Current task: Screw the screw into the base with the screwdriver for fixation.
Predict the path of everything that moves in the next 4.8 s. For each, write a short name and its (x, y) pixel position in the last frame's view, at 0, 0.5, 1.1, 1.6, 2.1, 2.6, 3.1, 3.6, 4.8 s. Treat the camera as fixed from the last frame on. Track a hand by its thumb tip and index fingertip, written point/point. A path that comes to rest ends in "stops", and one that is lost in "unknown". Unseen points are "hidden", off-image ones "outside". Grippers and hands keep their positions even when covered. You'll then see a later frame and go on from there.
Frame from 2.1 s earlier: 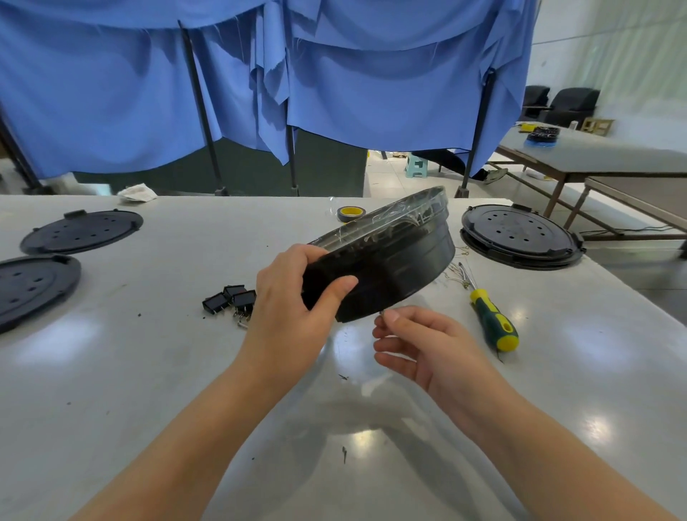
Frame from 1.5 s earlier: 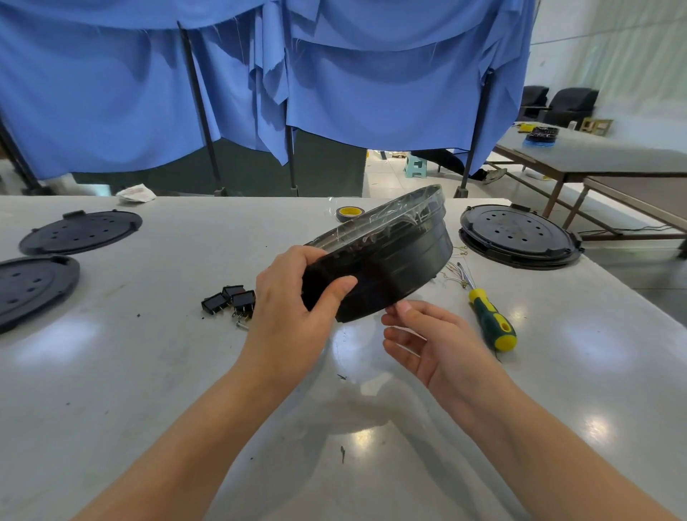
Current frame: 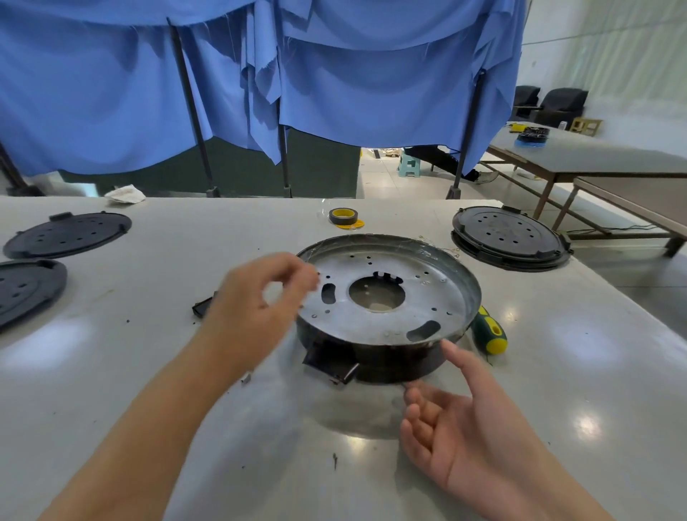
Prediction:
round black base with metal plate: (384, 305) (378, 304) (380, 304) (379, 301) (389, 287) (387, 286) (391, 293) (388, 289) (392, 293)
long silver screw: hidden (264, 316) (258, 302) (254, 291) (403, 320) (412, 348) (412, 354) hidden hidden
left hand: (313, 269)/(320, 288) (261, 351)/(255, 352) (276, 306)/(278, 311) (264, 291)/(272, 291) (406, 313)/(403, 296) (414, 344)/(412, 329) (414, 352)/(412, 342) (421, 353)/(413, 352) (378, 323)/(406, 372)
right hand: (435, 342)/(399, 380) (428, 353)/(392, 375) (436, 343)/(391, 376) (420, 335)/(387, 390) (413, 372)/(379, 378) (400, 374)/(381, 387) (419, 364)/(377, 376) (412, 368)/(379, 375) (414, 308)/(380, 363)

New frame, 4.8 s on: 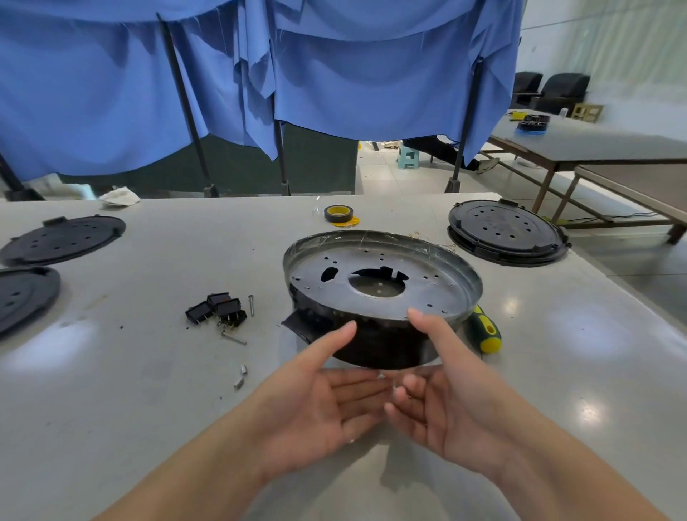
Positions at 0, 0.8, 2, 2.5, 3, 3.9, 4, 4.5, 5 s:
round black base with metal plate: (382, 297) (381, 300) (367, 304) (354, 280) (356, 283) (373, 304) stops
green and yellow screwdriver: (482, 329) (482, 329) (502, 288) (582, 228) (499, 250) (426, 237) (411, 229) (385, 227) (376, 229)
left hand: (367, 328)/(398, 375) (364, 408)/(404, 377) (383, 351)/(395, 367) (364, 367)/(369, 354) (354, 365)/(367, 357) (368, 346)/(378, 369) (361, 340)/(376, 366) (359, 338)/(380, 383) (367, 341)/(380, 378)
right hand: (404, 313)/(372, 367) (405, 327)/(394, 380) (499, 296)/(514, 287) (638, 179)/(639, 198) (572, 205)/(554, 188) (432, 201)/(432, 143) (405, 184)/(407, 129) (356, 154)/(375, 151) (364, 147)/(350, 145)

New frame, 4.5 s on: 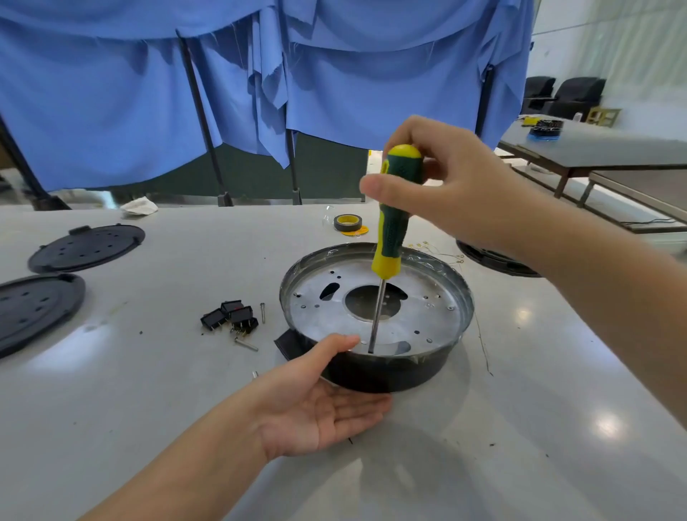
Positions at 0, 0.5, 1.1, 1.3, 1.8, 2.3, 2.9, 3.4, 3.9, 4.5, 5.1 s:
green and yellow screwdriver: (390, 242) (381, 244) (382, 249) (387, 251) (396, 253) (394, 265) (372, 260) (388, 248) (405, 244) (396, 254) (396, 255)
left hand: (365, 347)/(386, 391) (373, 350)/(386, 386) (375, 351)/(385, 386) (374, 349)/(385, 386) (379, 351)/(390, 390) (370, 386)/(352, 442) (403, 257)/(399, 238) (398, 271)/(412, 240) (382, 359)/(379, 340) (390, 368)/(375, 336) (392, 367)/(377, 338)
right hand: (362, 175)/(380, 171) (369, 169)/(356, 166) (358, 183)/(365, 174) (350, 179)/(389, 175) (372, 181)/(385, 175) (369, 197)/(377, 187) (365, 195)/(333, 175) (388, 188)/(369, 177) (411, 170)/(391, 163) (398, 187)/(380, 177) (396, 189)/(378, 179)

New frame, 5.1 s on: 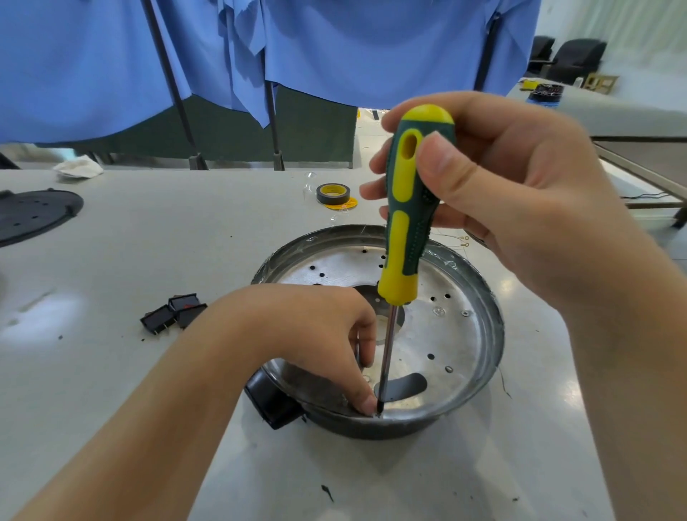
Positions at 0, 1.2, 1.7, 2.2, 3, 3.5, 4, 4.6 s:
green and yellow screwdriver: (404, 254) (404, 262) (414, 266) (415, 267) (399, 273) (395, 266) (419, 277) (404, 272)
left hand: (389, 399)/(370, 356) (447, 296)/(435, 245) (444, 312)/(466, 237) (405, 291)/(452, 208) (391, 299)/(444, 204) (400, 289)/(421, 195) (440, 303)/(434, 217) (418, 306)/(434, 215)
right hand: (415, 149)/(383, 131) (382, 126)/(371, 131) (381, 217)/(424, 130) (457, 170)/(389, 71) (441, 189)/(386, 115) (427, 136)/(409, 70) (376, 161)/(376, 136) (423, 159)/(400, 91)

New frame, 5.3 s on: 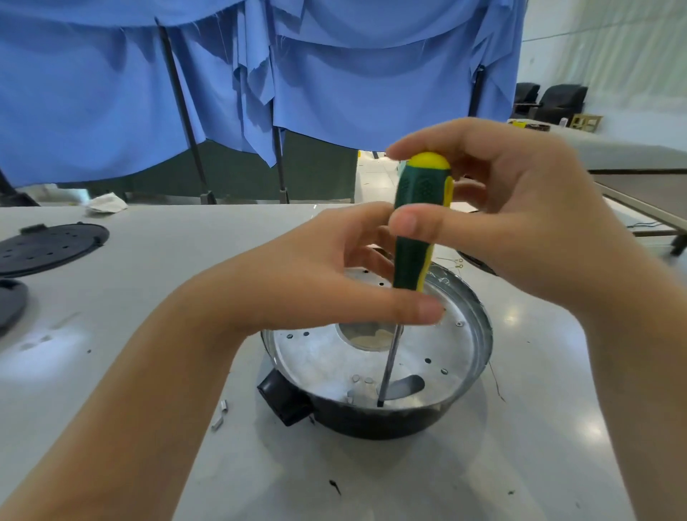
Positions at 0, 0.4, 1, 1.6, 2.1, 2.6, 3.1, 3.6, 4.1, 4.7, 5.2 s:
round black base with metal plate: (377, 345) (377, 345) (377, 345) (375, 341) (374, 347) (376, 351) (374, 352) (373, 352) (372, 354) (391, 359) (388, 353)
green and yellow screwdriver: (409, 273) (407, 274) (408, 274) (414, 277) (410, 282) (405, 292) (409, 296) (413, 288) (388, 291) (427, 268) (494, 290)
left hand: (431, 310)/(438, 241) (427, 304)/(438, 235) (401, 338)/(425, 267) (361, 415)/(349, 404) (362, 406)/(342, 409) (364, 405)/(344, 415) (367, 403)/(347, 413) (369, 406)/(346, 414) (368, 404)/(340, 416) (437, 413)/(398, 425) (296, 305)/(276, 261)
right hand: (385, 213)/(381, 150) (400, 205)/(381, 150) (396, 206)/(374, 148) (374, 202)/(414, 185) (360, 205)/(441, 198) (344, 210)/(425, 196) (345, 203)/(418, 198) (354, 184)/(433, 190) (347, 202)/(360, 180) (377, 163)/(384, 159) (464, 313)/(495, 292)

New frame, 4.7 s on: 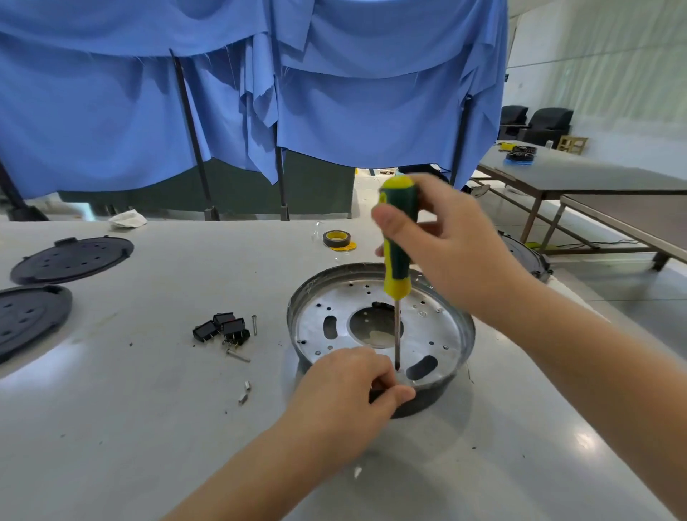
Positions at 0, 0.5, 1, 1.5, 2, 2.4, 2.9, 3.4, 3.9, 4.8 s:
round black base with metal plate: (380, 337) (379, 339) (375, 341) (368, 342) (363, 326) (357, 326) (357, 326) (357, 326) (364, 326) (320, 270)
green and yellow screwdriver: (397, 269) (461, 292) (447, 283) (465, 270) (468, 287) (471, 306) (478, 345) stops
small metal nut: (248, 386) (248, 386) (248, 386) (248, 386) (248, 386) (248, 386) (289, 363) (331, 341) (372, 318) (357, 337)
left hand: (414, 380)/(386, 391) (306, 305)/(290, 269) (294, 308)/(281, 293) (277, 323)/(273, 290) (292, 325)/(279, 293) (255, 343)/(253, 343) (261, 383)/(250, 390) (336, 346)/(339, 357) (365, 398)/(360, 358) (300, 289)/(284, 295)
right hand: (369, 205)/(374, 200) (441, 312)/(465, 296) (438, 301)/(443, 293) (465, 267)/(466, 264) (447, 327)/(449, 305) (388, 303)/(382, 295) (348, 341)/(373, 369) (334, 354)/(333, 341) (369, 327)/(364, 318) (356, 344)/(358, 335)

